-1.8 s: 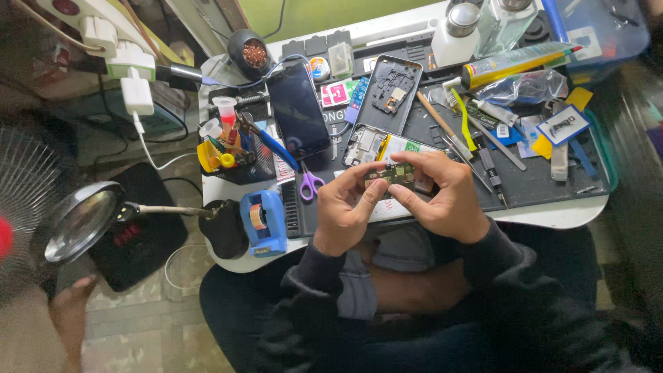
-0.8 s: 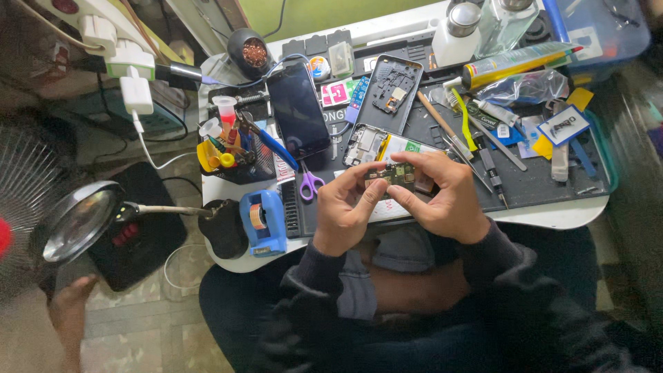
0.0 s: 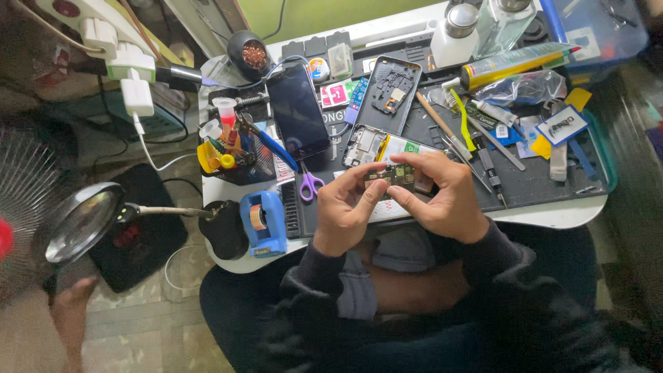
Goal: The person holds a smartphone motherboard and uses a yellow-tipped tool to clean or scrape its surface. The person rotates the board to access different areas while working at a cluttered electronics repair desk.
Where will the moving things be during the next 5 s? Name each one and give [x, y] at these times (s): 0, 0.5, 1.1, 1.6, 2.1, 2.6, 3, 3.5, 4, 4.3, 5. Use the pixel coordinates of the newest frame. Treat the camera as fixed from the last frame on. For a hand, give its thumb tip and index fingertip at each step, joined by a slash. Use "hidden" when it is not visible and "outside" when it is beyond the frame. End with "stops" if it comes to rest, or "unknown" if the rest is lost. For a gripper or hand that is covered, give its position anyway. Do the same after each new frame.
left hand: [384, 182]/[384, 163] [391, 184]/[391, 161] [378, 178]/[378, 161] [380, 180]/[376, 159] [385, 184]/[380, 174] [379, 185]/[378, 188] [379, 187]/[376, 188] [387, 193]/[379, 186] [385, 189]/[380, 181] [392, 191]/[387, 185] [386, 200]/[375, 157]
right hand: [389, 189]/[392, 158] [393, 182]/[391, 163] [397, 178]/[397, 163] [401, 186]/[401, 162] [403, 179]/[401, 154] [402, 184]/[396, 154] [399, 184]/[398, 157] [391, 185]/[395, 180] [395, 184]/[401, 183] [397, 186]/[402, 187] [385, 200]/[393, 185]

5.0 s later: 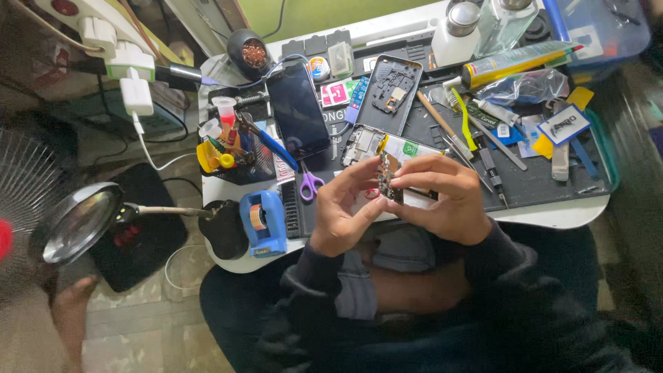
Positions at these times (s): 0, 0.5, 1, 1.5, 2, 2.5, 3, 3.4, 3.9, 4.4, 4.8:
left hand: [386, 201]/[375, 157] [388, 200]/[377, 155] [391, 196]/[382, 154] [387, 194]/[374, 156] [387, 194]/[378, 160] [368, 185]/[370, 155] [380, 191]/[369, 148] [384, 197]/[368, 149] [389, 198]/[368, 143] [389, 200]/[369, 150] [390, 196]/[368, 149]
right hand: [385, 200]/[393, 185] [384, 200]/[388, 182] [396, 188]/[391, 184] [394, 190]/[388, 186] [397, 185]/[395, 176] [397, 177]/[405, 165] [400, 175]/[402, 162] [399, 187]/[401, 155] [397, 186]/[397, 153] [391, 192]/[396, 151] [392, 190]/[395, 152]

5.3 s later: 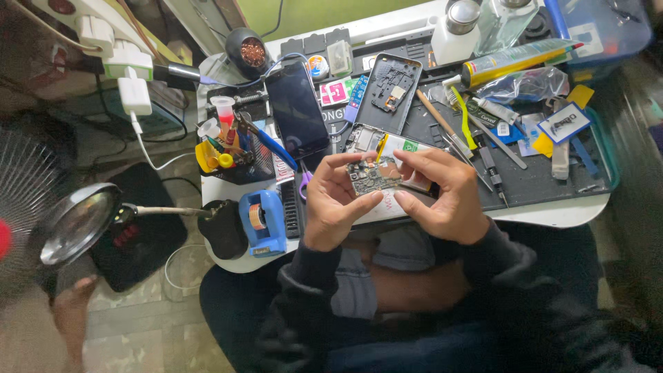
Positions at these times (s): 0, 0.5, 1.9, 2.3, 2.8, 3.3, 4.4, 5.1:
yellow-green cleaning brush: [464, 117] [465, 112] [419, 149] [394, 180] [404, 178] [427, 158] [421, 167] [400, 167]
left hand: [384, 196]/[362, 149] [386, 199]/[359, 158] [384, 193]/[359, 153] [388, 195]/[363, 152] [388, 198]/[363, 153] [382, 194]/[358, 152] [359, 176]/[361, 159] [380, 190]/[361, 155]
right hand: [392, 190]/[394, 154] [462, 120]/[473, 102] [407, 139]/[397, 132] [373, 182]/[374, 173] [383, 173]/[382, 166] [406, 155]/[409, 133] [393, 165]/[395, 143] [385, 168]/[385, 160]

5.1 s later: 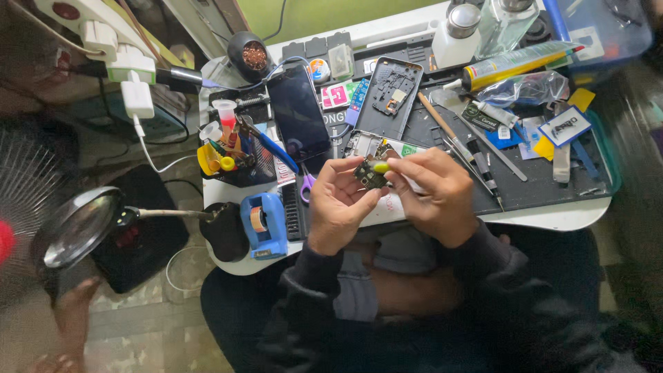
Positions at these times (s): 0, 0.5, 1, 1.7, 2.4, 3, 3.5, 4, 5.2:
left hand: [381, 193]/[363, 159] [379, 190]/[361, 157] [373, 190]/[359, 158] [367, 190]/[352, 163] [364, 191]/[351, 163] [372, 197]/[364, 167] stops
right hand: [387, 172]/[387, 164] [396, 162]/[397, 156] [399, 164]/[397, 160] [396, 166]/[397, 165] [389, 169]/[390, 170] [390, 166]/[387, 169] [385, 178]/[381, 176] [385, 175]/[384, 173] [399, 162]/[399, 162]

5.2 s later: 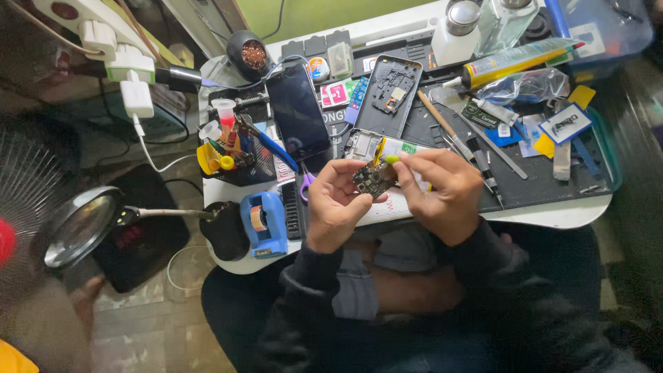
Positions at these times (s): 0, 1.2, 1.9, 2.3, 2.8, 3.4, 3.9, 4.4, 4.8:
yellow-green cleaning brush: [412, 166] [396, 188] [413, 168] [402, 180] [403, 176] [409, 171] [413, 167] [414, 166] [419, 172]
left hand: [373, 195]/[366, 164] [367, 193]/[358, 165] [365, 188]/[358, 155] [363, 187]/[353, 157] [371, 190]/[363, 158] [373, 191]/[368, 161] [369, 188]/[362, 157] [359, 190]/[362, 156] [354, 190]/[358, 155]
right hand: [398, 160]/[399, 160] [379, 184]/[378, 185] [398, 162]/[401, 161] [386, 175]/[385, 176] [387, 172]/[387, 170] [397, 164]/[393, 162] [398, 160]/[400, 157] [401, 160]/[404, 157] [399, 189]/[392, 155]

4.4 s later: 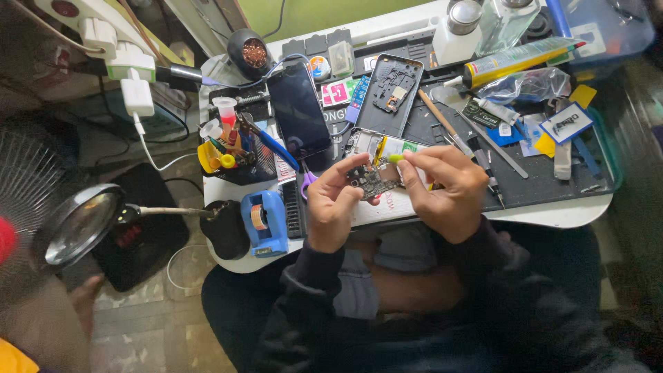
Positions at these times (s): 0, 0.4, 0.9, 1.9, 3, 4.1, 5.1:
yellow-green cleaning brush: [415, 165] [420, 170] [422, 176] [400, 177] [403, 176] [400, 176] [390, 199]
left hand: [360, 189]/[363, 154] [355, 188]/[359, 154] [379, 188]/[376, 154] [367, 183]/[375, 151] [384, 210]/[396, 178] [380, 209]/[394, 173] [381, 208]/[389, 156]
right hand: [402, 158]/[405, 155] [401, 187]/[394, 153] [402, 179]/[395, 161] [385, 178]/[385, 168] [392, 172]/[387, 167] [391, 173]/[386, 168] [377, 196]/[370, 194]

